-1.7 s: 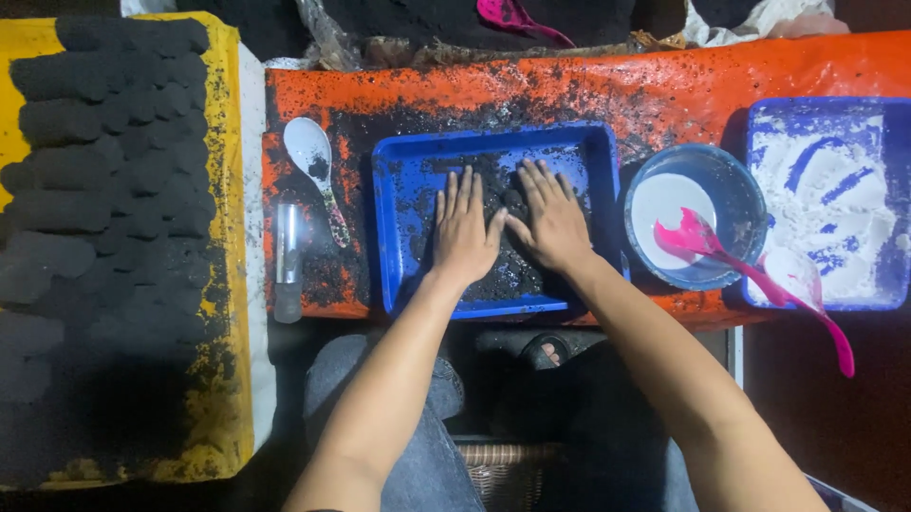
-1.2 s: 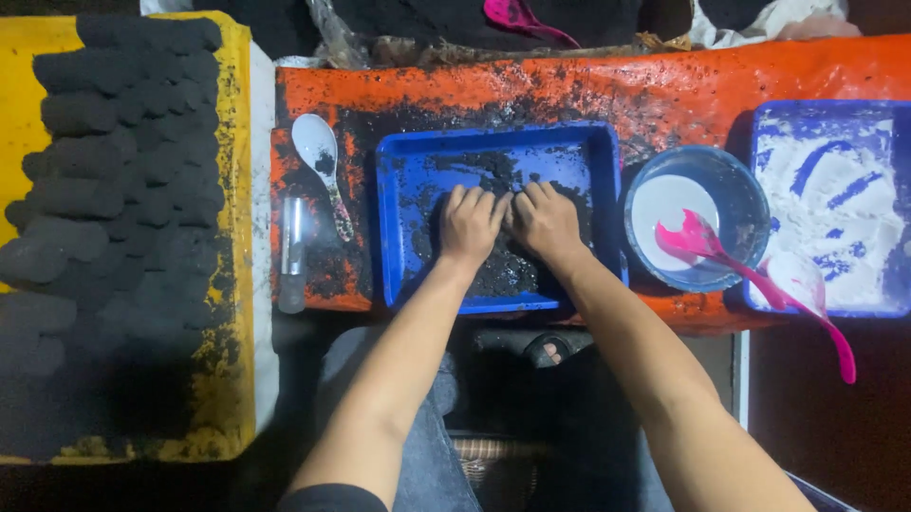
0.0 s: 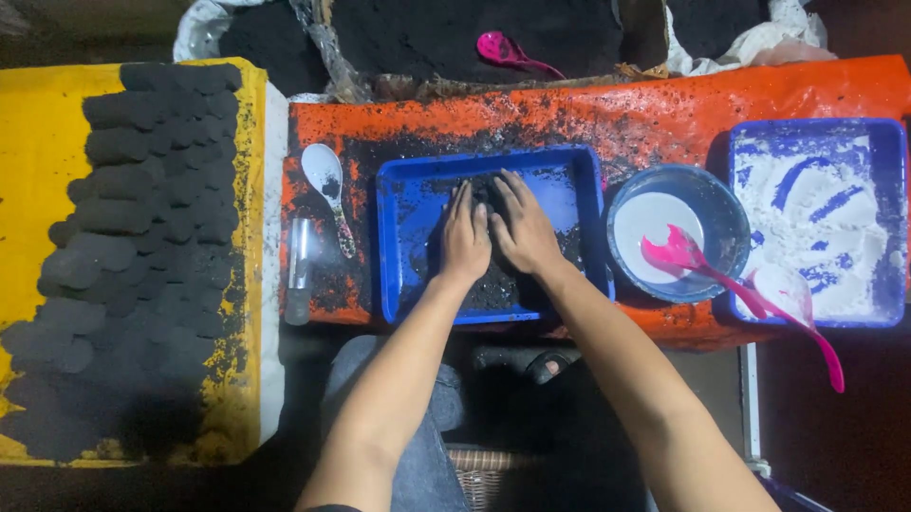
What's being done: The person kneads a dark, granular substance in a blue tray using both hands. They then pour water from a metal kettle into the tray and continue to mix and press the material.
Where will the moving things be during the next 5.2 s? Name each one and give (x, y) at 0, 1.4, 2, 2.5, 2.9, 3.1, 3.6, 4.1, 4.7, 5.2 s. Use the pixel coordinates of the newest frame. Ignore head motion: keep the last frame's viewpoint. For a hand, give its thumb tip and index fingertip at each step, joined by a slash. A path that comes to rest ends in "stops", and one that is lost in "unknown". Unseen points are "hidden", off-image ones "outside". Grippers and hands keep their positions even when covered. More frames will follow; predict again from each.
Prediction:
left hand: (479, 207)/(471, 184) (466, 207)/(461, 195) (492, 212)/(483, 227) (486, 210)/(472, 228) (481, 201)/(476, 227) (462, 199)/(470, 201) (476, 220)/(488, 212) (482, 227)/(486, 220) (475, 200)/(477, 194) (494, 216)/(495, 216)
right hand: (496, 214)/(496, 180) (504, 236)/(505, 196) (492, 220)/(500, 227) (498, 218)/(514, 220) (504, 216)/(518, 229) (511, 211)/(526, 216) (475, 269)/(478, 203) (489, 232)/(498, 236) (494, 217)/(508, 188) (496, 223)/(504, 230)

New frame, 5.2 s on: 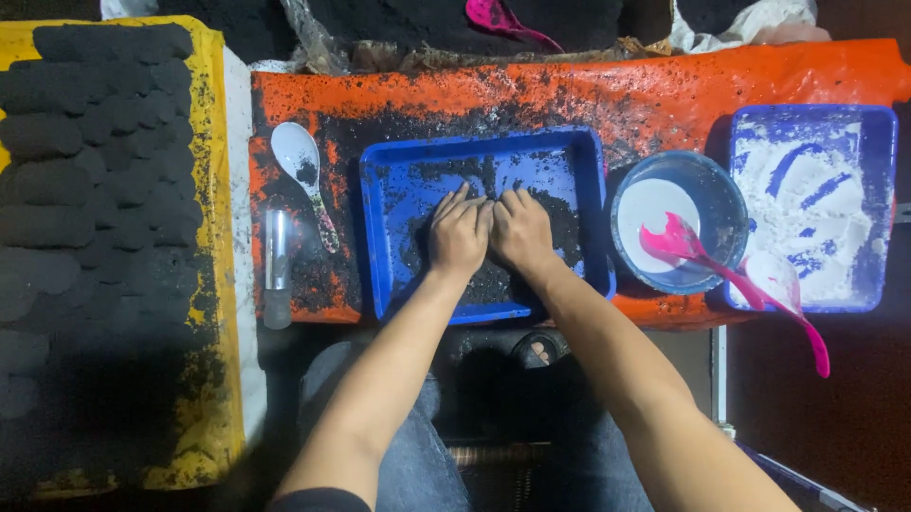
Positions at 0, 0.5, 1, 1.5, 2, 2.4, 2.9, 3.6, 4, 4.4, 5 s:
dark granular charcoal mixture: (491, 242) (494, 243) (501, 239) (497, 240) (497, 244) (498, 227) (489, 227) (485, 225) (495, 230) (498, 237) (512, 249)
left hand: (490, 205)/(489, 204) (485, 198)/(485, 204) (502, 271)/(486, 193) (485, 304)/(479, 201) (504, 301)/(482, 197) (496, 249)/(437, 202) (494, 211)/(465, 169) (487, 203)/(481, 174) (480, 214)/(470, 189) (487, 247)/(467, 218) (499, 272)/(477, 229)
right hand: (490, 211)/(498, 218) (503, 203)/(509, 188) (520, 259)/(515, 196) (534, 287)/(514, 193) (515, 295)/(511, 195) (504, 253)/(561, 215) (500, 217)/(499, 177) (498, 206)/(479, 180) (512, 219)/(509, 186) (510, 243)/(526, 204) (531, 273)/(546, 228)

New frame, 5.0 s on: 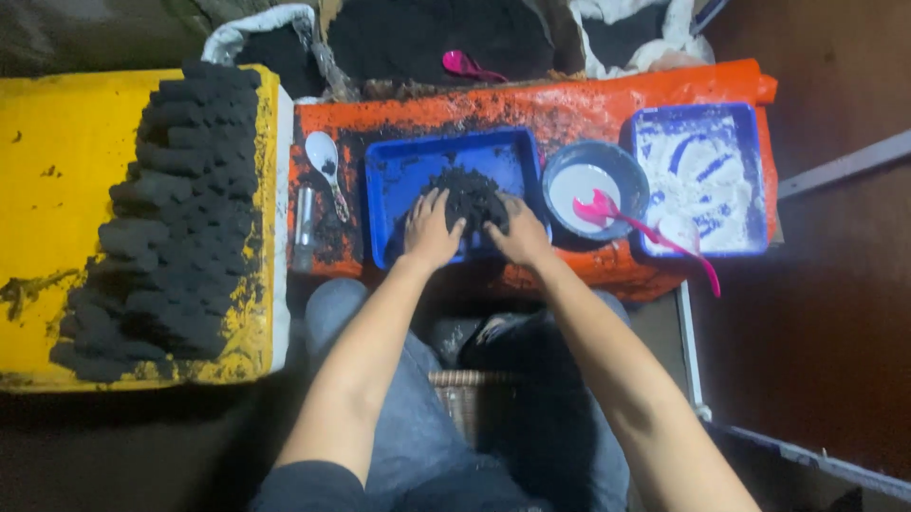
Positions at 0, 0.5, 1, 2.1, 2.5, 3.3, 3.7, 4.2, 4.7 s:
left hand: (461, 220)/(445, 193) (445, 195)/(444, 181) (449, 192)/(445, 194) (448, 195)/(447, 187) (454, 186)/(444, 205) (454, 196)/(446, 187) (454, 192)/(443, 209) (437, 191)/(426, 180) (461, 191)/(459, 188)
right hand: (486, 224)/(497, 194) (448, 245)/(452, 174) (458, 203)/(462, 205) (458, 206)/(467, 210) (461, 191)/(470, 187) (458, 195)/(460, 183) (464, 204)/(473, 205) (470, 186)/(480, 169) (460, 197)/(469, 197)

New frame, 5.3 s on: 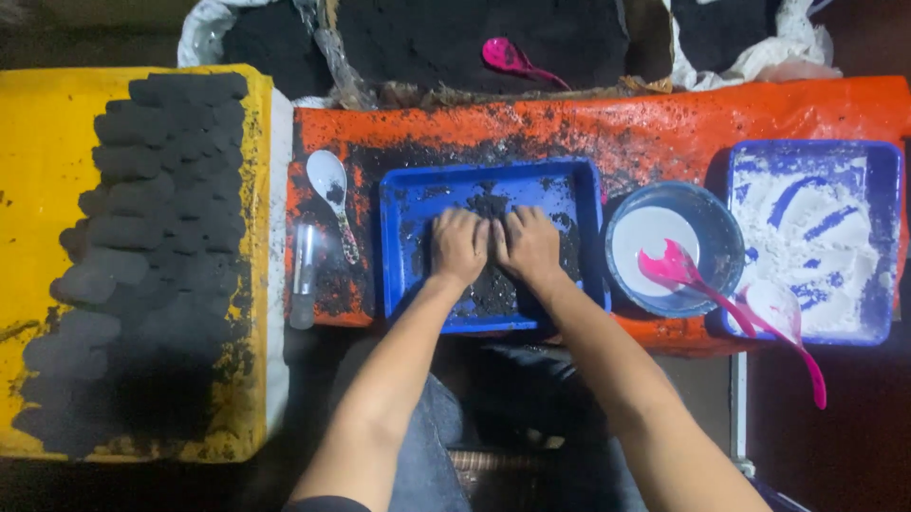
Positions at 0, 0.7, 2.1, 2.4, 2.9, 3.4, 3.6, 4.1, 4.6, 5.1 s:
left hand: (488, 221)/(479, 230) (458, 228)/(461, 207) (459, 229)/(463, 211) (461, 229)/(463, 209) (461, 230)/(463, 210) (495, 251)/(490, 232) (494, 248)/(483, 245) (494, 247)/(481, 248) (488, 232)/(477, 208) (485, 231)/(492, 204)
right hand: (496, 224)/(510, 226) (471, 247)/(482, 240) (479, 283)/(490, 251) (502, 261)/(508, 248) (483, 260)/(509, 249) (497, 251)/(508, 215) (499, 253)/(506, 222) (508, 249)/(524, 251) (502, 229)/(514, 202) (500, 227)/(491, 209)

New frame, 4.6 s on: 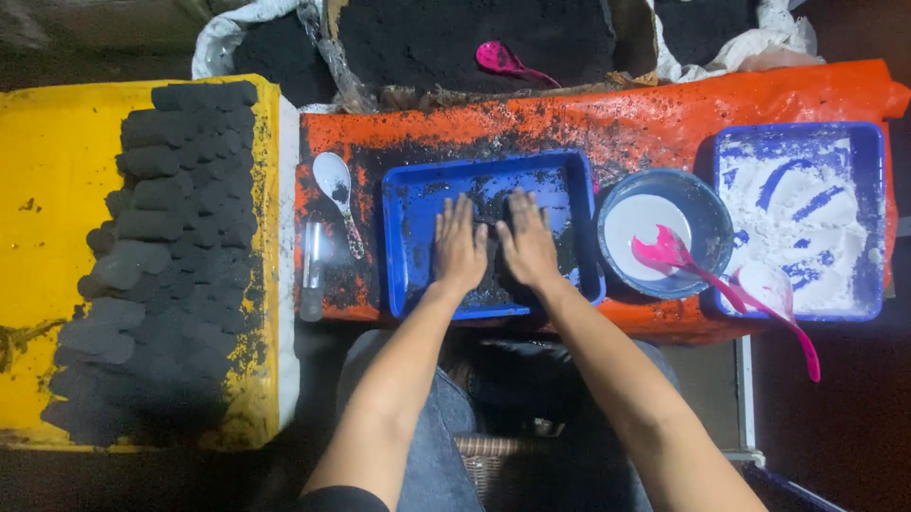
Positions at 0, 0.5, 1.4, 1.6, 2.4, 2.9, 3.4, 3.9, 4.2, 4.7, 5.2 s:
dark granular charcoal mixture: (495, 246) (494, 248) (493, 242) (497, 237) (489, 241) (491, 236) (493, 231) (490, 233) (498, 231) stops
left hand: (485, 224)/(473, 203) (482, 224)/(488, 199) (483, 290)/(474, 217) (494, 260)/(474, 215) (502, 267)/(475, 217) (489, 230)/(482, 209) (485, 222)/(489, 221) (469, 213)/(479, 221) (508, 238)/(492, 208) (501, 220)/(489, 227) (496, 218)/(487, 230)
right hand: (498, 221)/(509, 196) (496, 219)/(487, 203) (488, 250)/(523, 221) (510, 243)/(530, 203) (502, 303)/(499, 214) (478, 278)/(478, 209) (486, 246)/(495, 239) (486, 266)/(494, 233) (509, 229)/(513, 205) (504, 221)/(498, 205) (504, 224)/(499, 205)

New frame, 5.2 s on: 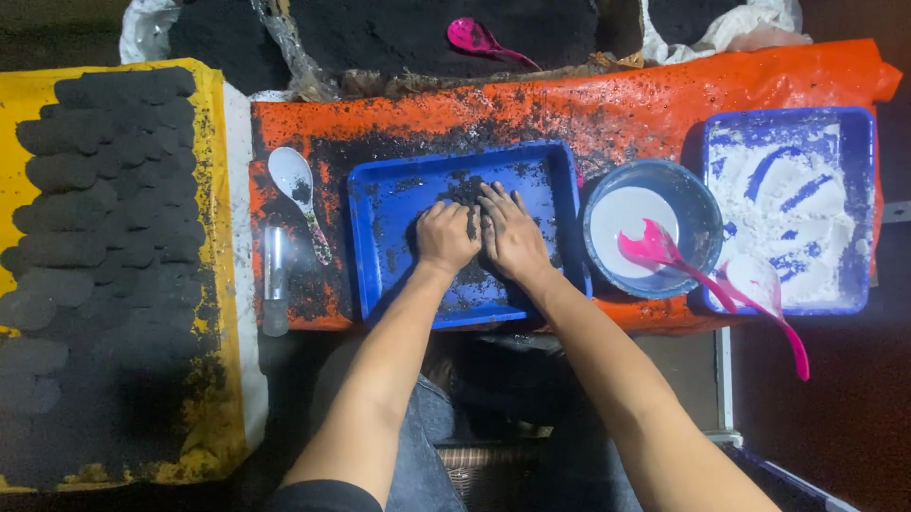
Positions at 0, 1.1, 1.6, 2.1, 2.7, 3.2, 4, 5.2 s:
dark granular charcoal mixture: (475, 223) (473, 227) (455, 227) (457, 223) (467, 221) (462, 216) (469, 214) (465, 226)
left hand: (476, 213)/(466, 225) (471, 222)/(466, 207) (446, 236)/(435, 212) (447, 235)/(436, 211) (473, 230)/(461, 204) (477, 224)/(467, 196) (475, 222)/(470, 198) (450, 221)/(453, 197)
right hand: (485, 220)/(479, 198) (487, 215)/(477, 197) (456, 253)/(460, 201) (453, 237)/(449, 207) (474, 234)/(480, 203) (472, 223)/(475, 198) (477, 218)/(479, 199) (500, 204)/(500, 190)

